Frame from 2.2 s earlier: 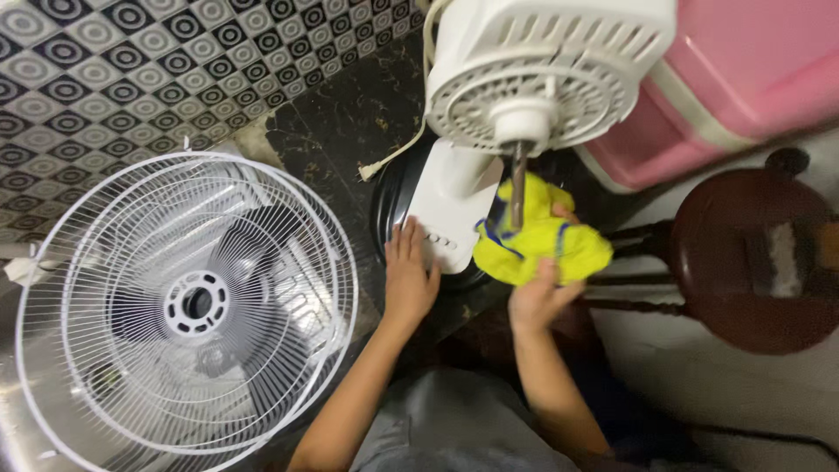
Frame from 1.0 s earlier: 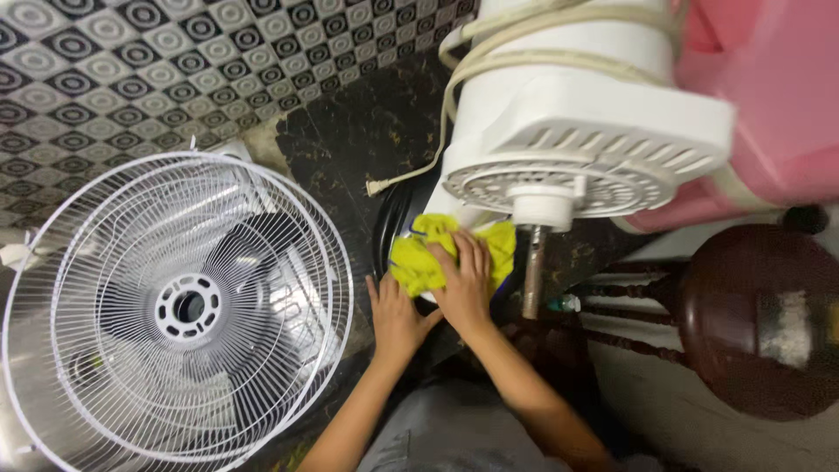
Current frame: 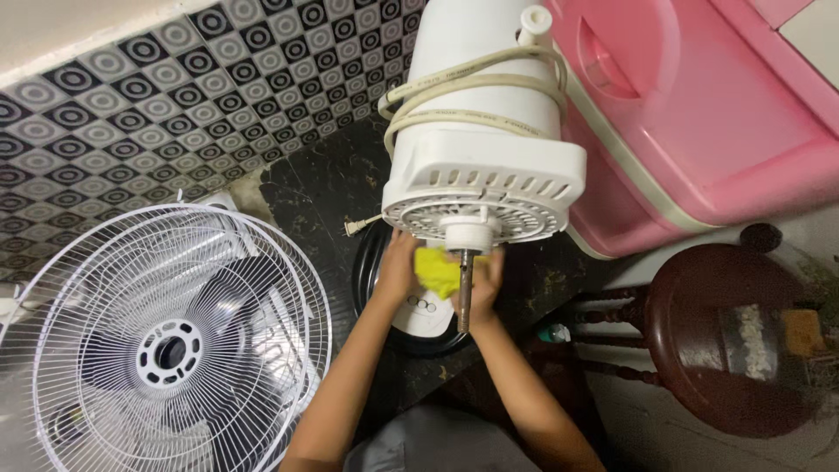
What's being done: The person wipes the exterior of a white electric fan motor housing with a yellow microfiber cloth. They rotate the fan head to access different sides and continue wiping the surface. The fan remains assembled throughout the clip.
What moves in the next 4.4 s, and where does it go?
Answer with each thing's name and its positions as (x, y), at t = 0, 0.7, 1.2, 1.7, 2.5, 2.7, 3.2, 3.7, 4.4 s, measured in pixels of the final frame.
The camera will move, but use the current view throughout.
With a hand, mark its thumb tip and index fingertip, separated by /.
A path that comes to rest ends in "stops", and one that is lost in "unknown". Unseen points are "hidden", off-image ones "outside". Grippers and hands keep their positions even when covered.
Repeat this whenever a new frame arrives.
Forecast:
yellow microfiber cloth: (442, 269) (407, 259) (400, 250) (441, 317) (539, 387) (542, 411) (500, 295) (515, 294) (440, 271)
white electric fan body: (472, 214) (479, 208) (490, 195) (476, 185) (446, 235) (451, 229) (432, 225) (437, 234) (422, 234)
left hand: (426, 261)/(427, 226) (426, 253)/(426, 232) (426, 254)/(424, 228) (412, 260)/(392, 221) (403, 232)/(367, 153) (417, 213)/(398, 146) (406, 201)/(392, 149) (438, 312)/(398, 149) (434, 320)/(399, 148)
right hand: (452, 267)/(462, 247) (420, 270)/(418, 243) (418, 264)/(414, 233) (450, 318)/(480, 290) (645, 330)/(619, 288) (533, 310)/(610, 232) (538, 238)/(521, 149) (556, 264)/(515, 213) (446, 249)/(396, 209)

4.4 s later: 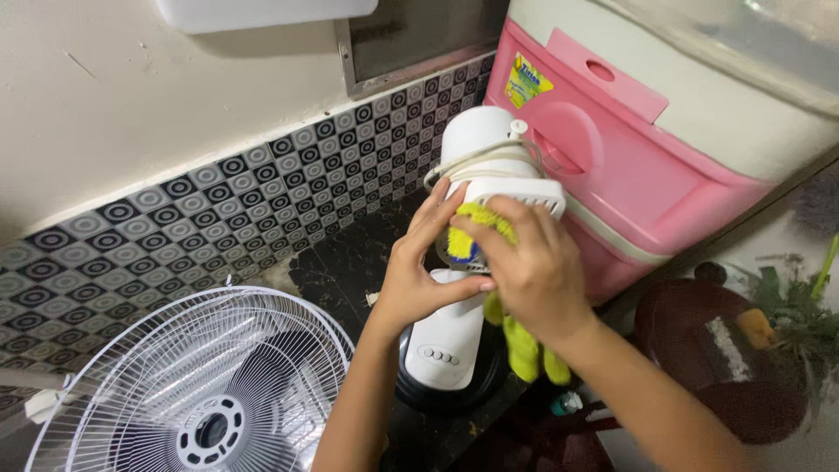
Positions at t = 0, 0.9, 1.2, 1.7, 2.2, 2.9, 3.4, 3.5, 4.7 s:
yellow microfiber cloth: (496, 256) (524, 274) (515, 263) (515, 268) (528, 262) (547, 284) (544, 293) (543, 292) (531, 290)
left hand: (495, 290)/(466, 190) (477, 253)/(467, 184) (474, 258)/(470, 186) (481, 254)/(468, 188) (511, 280)/(464, 189) (513, 282)/(464, 190) (515, 284)/(460, 186) (514, 285)/(461, 187) (512, 296)/(465, 189)
right hand: (496, 245)/(469, 221) (535, 224)/(551, 211) (507, 233)/(514, 217) (522, 240)/(519, 221) (524, 240)/(520, 214) (552, 226)/(547, 201) (555, 251)/(564, 232) (552, 249)/(558, 225) (531, 266)/(534, 250)

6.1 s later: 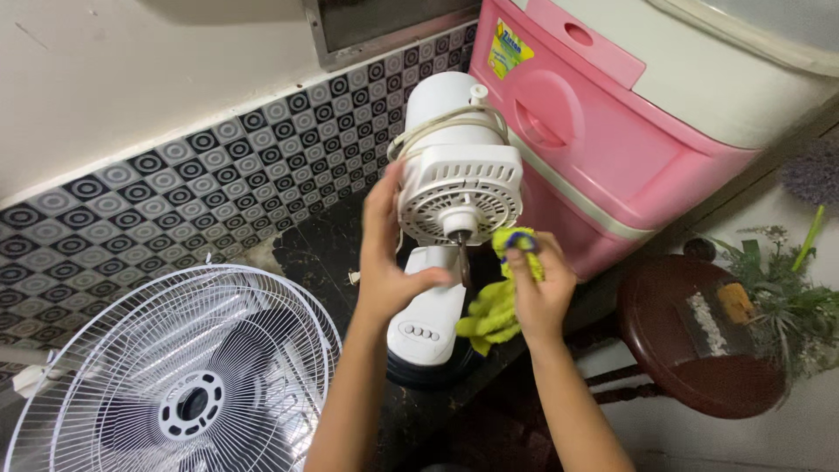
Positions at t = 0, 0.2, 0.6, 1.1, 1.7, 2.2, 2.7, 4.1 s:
yellow microfiber cloth: (502, 292) (499, 314) (516, 303) (481, 330) (488, 236) (504, 236) (459, 223) (411, 271)
left hand: (443, 275)/(390, 180) (423, 277)/(413, 261) (504, 332)/(491, 324) (455, 297)/(451, 300) (416, 191)/(420, 157) (421, 169)/(424, 145) stops
right hand: (510, 252)/(513, 243) (536, 256)/(522, 254) (546, 309)/(536, 253) (512, 339)/(511, 321) (490, 262)/(487, 235) (511, 248)/(506, 219) (451, 246)/(424, 219) (396, 301)/(420, 271)

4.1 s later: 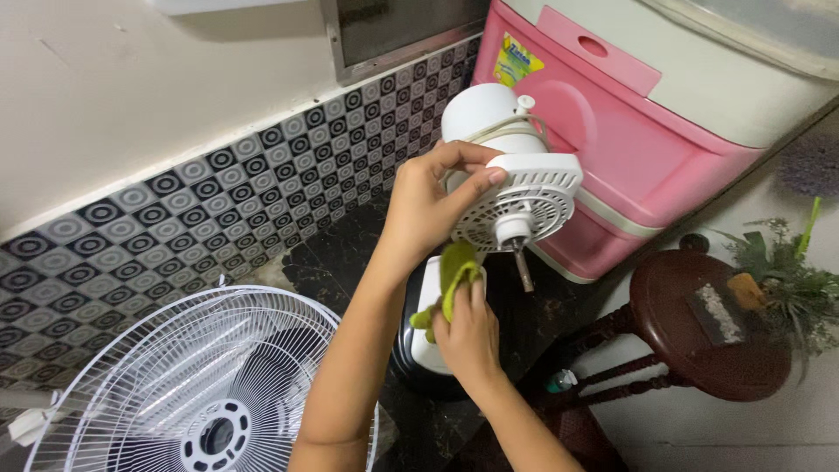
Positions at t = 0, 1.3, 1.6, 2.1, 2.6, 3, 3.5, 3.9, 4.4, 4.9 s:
yellow microfiber cloth: (452, 278) (454, 275) (484, 296) (484, 285) (468, 282) (465, 285) (466, 290) (535, 261) (511, 273) (531, 275)
left hand: (499, 177)/(494, 159) (496, 190)/(490, 162) (498, 191)/(490, 165) (499, 189)/(492, 165) (497, 187)/(488, 165) (495, 185)/(485, 162) (489, 191)/(479, 167) (492, 265)/(458, 196) (504, 250)/(449, 202) (499, 251)/(453, 205)
right hand: (439, 309)/(461, 278) (455, 296)/(468, 274) (478, 300)/(496, 257) (479, 300)/(489, 272) (477, 306)/(478, 298) (475, 301)/(477, 293) (478, 305)/(478, 281) (529, 285)/(541, 257) (513, 293)/(516, 262) (532, 290)/(538, 260)

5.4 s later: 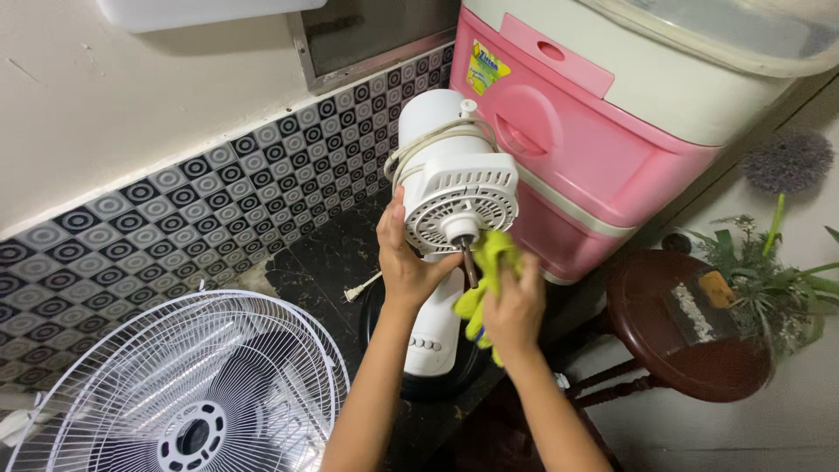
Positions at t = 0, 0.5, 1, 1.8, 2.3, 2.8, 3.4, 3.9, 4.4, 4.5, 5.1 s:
yellow microfiber cloth: (488, 278) (464, 291) (473, 288) (497, 262) (478, 266) (484, 257) (481, 270) (494, 262) (494, 255) (490, 257) (485, 258)
right hand: (491, 282)/(498, 250) (467, 296)/(468, 267) (470, 296)/(479, 267) (489, 271)/(506, 239) (472, 273)/(483, 255) (477, 272)/(487, 250) (479, 282)/(493, 241) (503, 266)/(498, 232) (502, 264)/(500, 228) (497, 266)/(495, 233) (486, 273)/(491, 228)

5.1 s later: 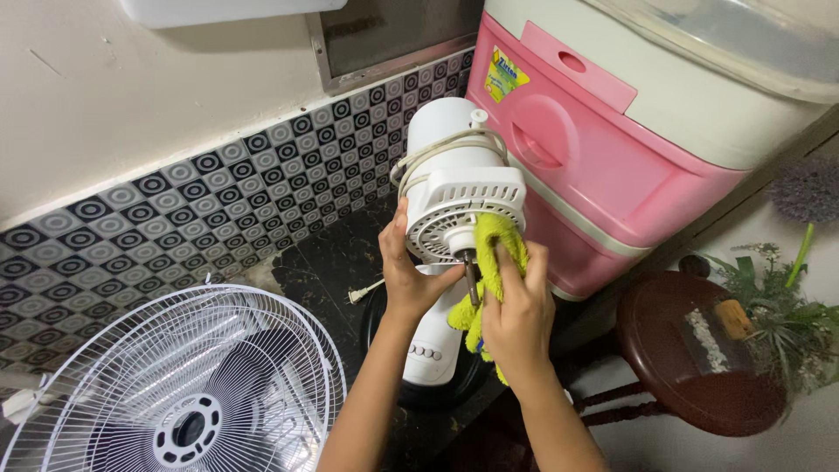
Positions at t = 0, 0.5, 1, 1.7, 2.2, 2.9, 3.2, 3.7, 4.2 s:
yellow microfiber cloth: (489, 270) (501, 286) (502, 270) (481, 235) (512, 261) (478, 243) (473, 251) (476, 245) (522, 273)
right hand: (489, 286)/(497, 241) (503, 286)/(514, 251) (506, 269)/(512, 237) (494, 259)/(481, 228) (529, 273)/(509, 232) (492, 279)/(468, 226) (490, 278)/(466, 225) (496, 269)/(475, 227) (535, 279)/(520, 228)

